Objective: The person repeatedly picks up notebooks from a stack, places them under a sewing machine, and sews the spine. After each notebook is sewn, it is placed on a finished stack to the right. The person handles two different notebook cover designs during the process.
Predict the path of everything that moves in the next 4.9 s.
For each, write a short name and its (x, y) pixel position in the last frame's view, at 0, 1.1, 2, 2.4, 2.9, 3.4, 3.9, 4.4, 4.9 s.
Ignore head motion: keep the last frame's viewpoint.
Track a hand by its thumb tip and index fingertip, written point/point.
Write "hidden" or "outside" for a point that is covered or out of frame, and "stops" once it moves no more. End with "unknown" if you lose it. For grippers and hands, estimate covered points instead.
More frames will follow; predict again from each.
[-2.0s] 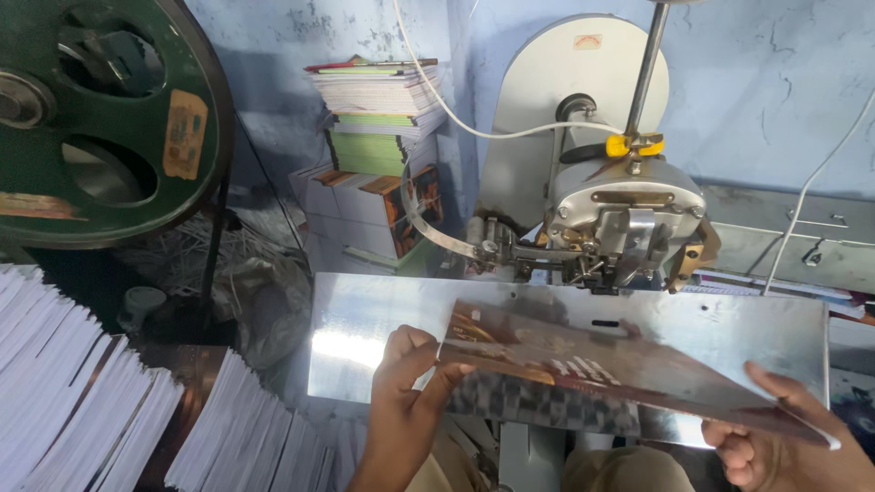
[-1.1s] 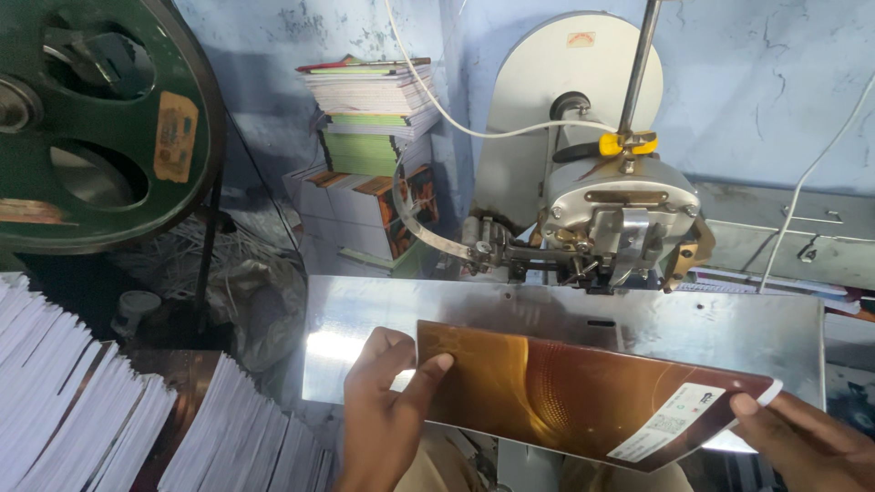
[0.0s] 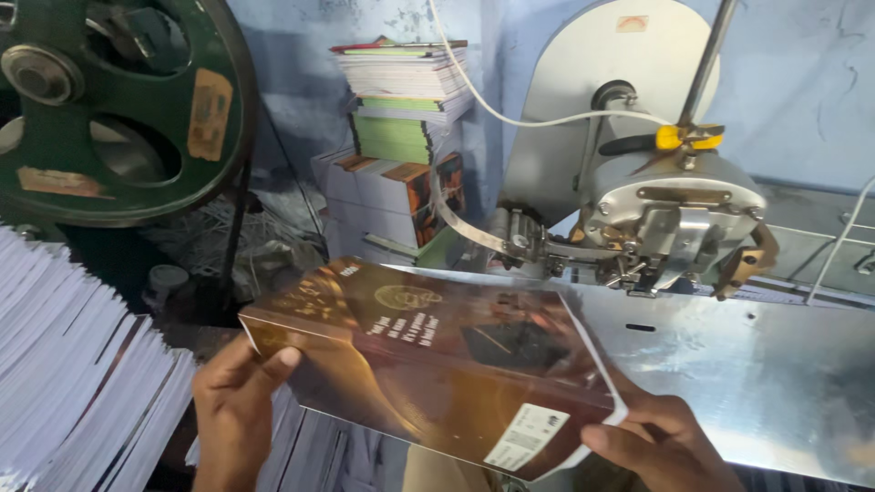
brown and gold glossy notebook: (431, 372) (316, 307) (382, 316) (403, 329) (425, 337) (452, 343) (493, 348) (521, 349) (551, 351)
left hand: (290, 353)/(296, 326) (201, 298)/(212, 280) (302, 269)/(309, 262) (331, 281)/(331, 276) (355, 284)/(346, 251) (380, 294)/(372, 259) (416, 298)/(406, 262) (439, 298)/(429, 263) (464, 301)/(454, 264)
right hand: (604, 433)/(610, 435) (434, 339)/(413, 319) (475, 287)/(469, 286) (484, 292)/(493, 305) (509, 295)/(519, 309) (543, 299)/(550, 315) (583, 303)/(592, 317) (617, 304)/(623, 317) (648, 308)/(654, 316)

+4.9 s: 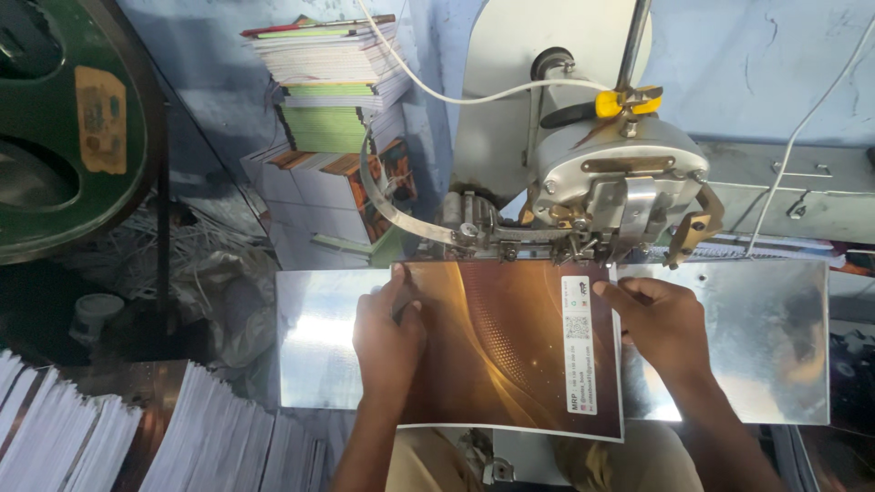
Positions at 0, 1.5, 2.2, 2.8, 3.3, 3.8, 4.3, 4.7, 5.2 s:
brown and gold glossy notebook: (509, 346) (542, 345) (542, 345) (564, 342) (579, 343) (601, 345) (608, 344) (610, 346) (619, 345)
left hand: (413, 305)/(397, 267) (450, 306)/(433, 266) (448, 307)/(430, 268) (472, 305)/(459, 272) (488, 308)/(476, 273) (510, 309)/(499, 272) (516, 309)/(504, 274) (517, 309)/(504, 274) (524, 309)/(513, 275)
right hand: (601, 288)/(608, 295) (637, 306)/(634, 256) (635, 301)/(631, 252) (631, 299)/(628, 252) (643, 302)/(635, 255) (667, 303)/(656, 254) (673, 304)/(670, 261) stops

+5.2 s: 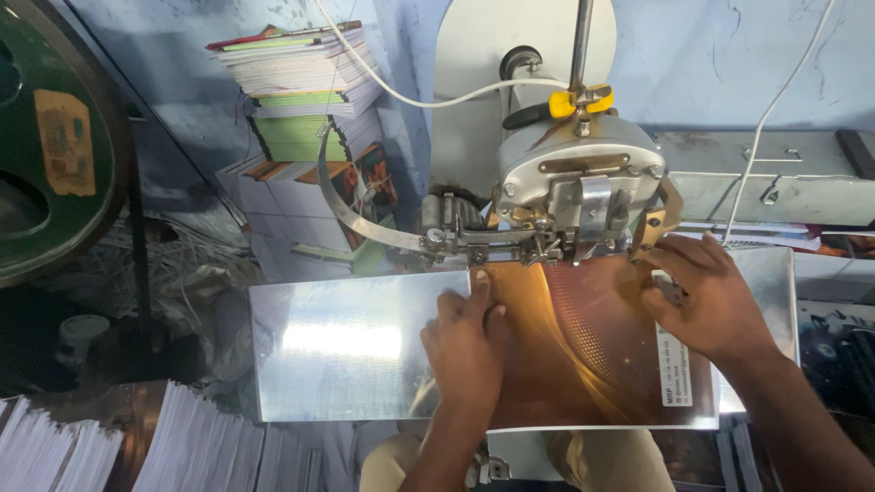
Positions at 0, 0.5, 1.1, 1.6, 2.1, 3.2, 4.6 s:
brown and gold glossy notebook: (593, 343) (613, 341) (631, 341) (656, 342) (660, 341) (660, 339) (744, 336)
left hand: (498, 311)/(486, 278) (516, 311)/(502, 275) (536, 309)/(520, 278) (554, 315)/(538, 282) (562, 319)/(547, 286) (569, 325)/(552, 286) (646, 365)/(630, 309)
right hand: (648, 295)/(647, 253) (611, 302)/(603, 250) (606, 302)/(606, 251) (624, 300)/(621, 252) (633, 299)/(638, 259) (640, 297)/(646, 255) (814, 275)/(808, 240)

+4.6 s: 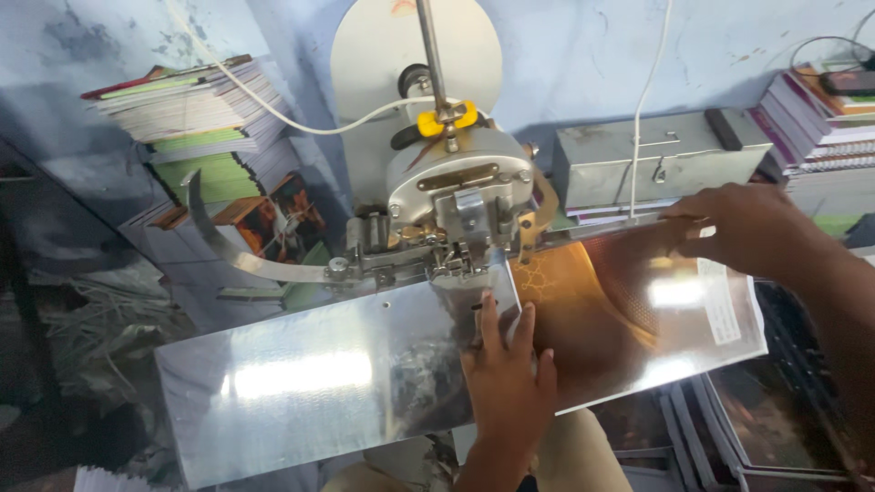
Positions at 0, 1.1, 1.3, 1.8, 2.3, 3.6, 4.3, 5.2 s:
brown and gold glossy notebook: (636, 312) (809, 321) (815, 338) (805, 327) (847, 324) outside (763, 446) hidden
left hand: (547, 355)/(526, 305) (873, 431)/(756, 301) outside/(839, 340) outside/(868, 349) (804, 352)/(807, 309) (685, 303)/(690, 271) (676, 312)/(692, 290) (640, 305)/(654, 289)
right hand: (681, 248)/(674, 217) outside outside outside outside outside outside/(785, 487) (714, 423)/(705, 426)

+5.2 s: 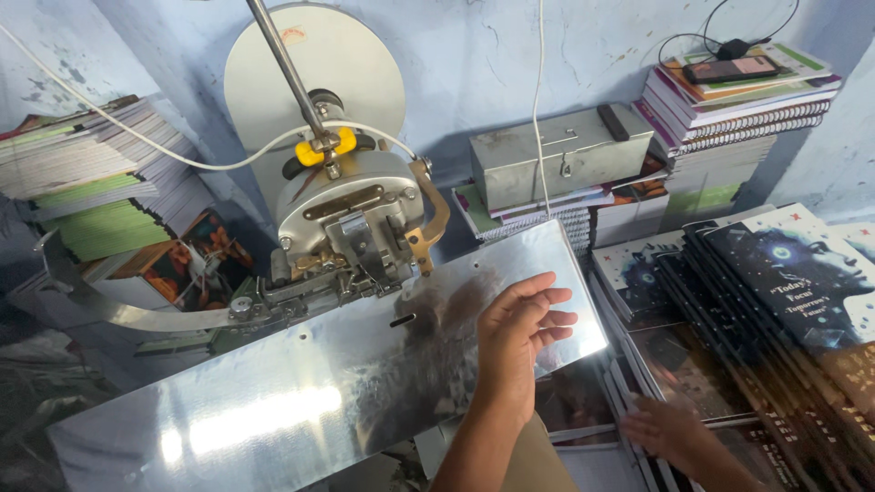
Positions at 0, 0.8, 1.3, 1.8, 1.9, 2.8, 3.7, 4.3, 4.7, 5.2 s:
left hand: (541, 297)/(554, 280) (492, 305)/(505, 284) (423, 343)/(424, 317) (337, 377)/(324, 345) (329, 378)/(310, 347) (267, 426)/(234, 380) outside unknown
right hand: (648, 394)/(643, 398) (574, 314)/(587, 272) (478, 356)/(481, 300) (448, 343)/(471, 279) (442, 338)/(463, 273) (422, 330)/(442, 262) (437, 336)/(426, 303) (324, 388)/(326, 343) (307, 409)/(312, 370) (285, 404)/(275, 351)

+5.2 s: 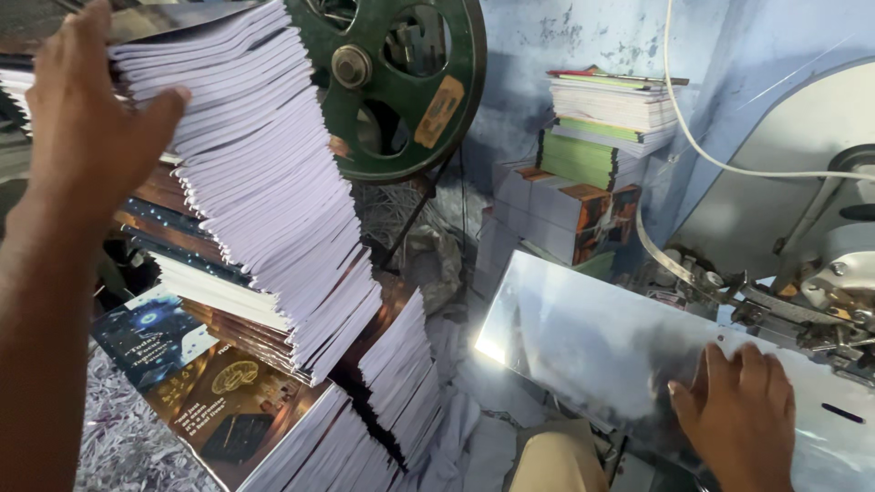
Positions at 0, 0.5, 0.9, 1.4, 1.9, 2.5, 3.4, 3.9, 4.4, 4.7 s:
brown and gold glossy notebook: (150, 25) (156, 38) (165, 37) (184, 67) (217, 111) (411, 193) (620, 343) (671, 367) (672, 396) (674, 405)
left hand: (170, 106)/(101, 32) (153, 98)/(140, 70) (188, 82)/(197, 69) (283, 106)/(295, 104) (352, 203)/(355, 169) (465, 324)/(477, 250) (625, 271)/(622, 240) (669, 299)/(702, 266) (669, 327)/(680, 288) (658, 334)/(671, 291)
right hand: (673, 389)/(710, 347) (664, 386)/(700, 336) (620, 345)/(643, 304) (466, 253)/(471, 221) (404, 145)/(366, 134) (503, 247)/(488, 232) (702, 400)/(686, 369) (760, 436)/(745, 400) (755, 474)/(748, 431) (759, 481)/(751, 443)

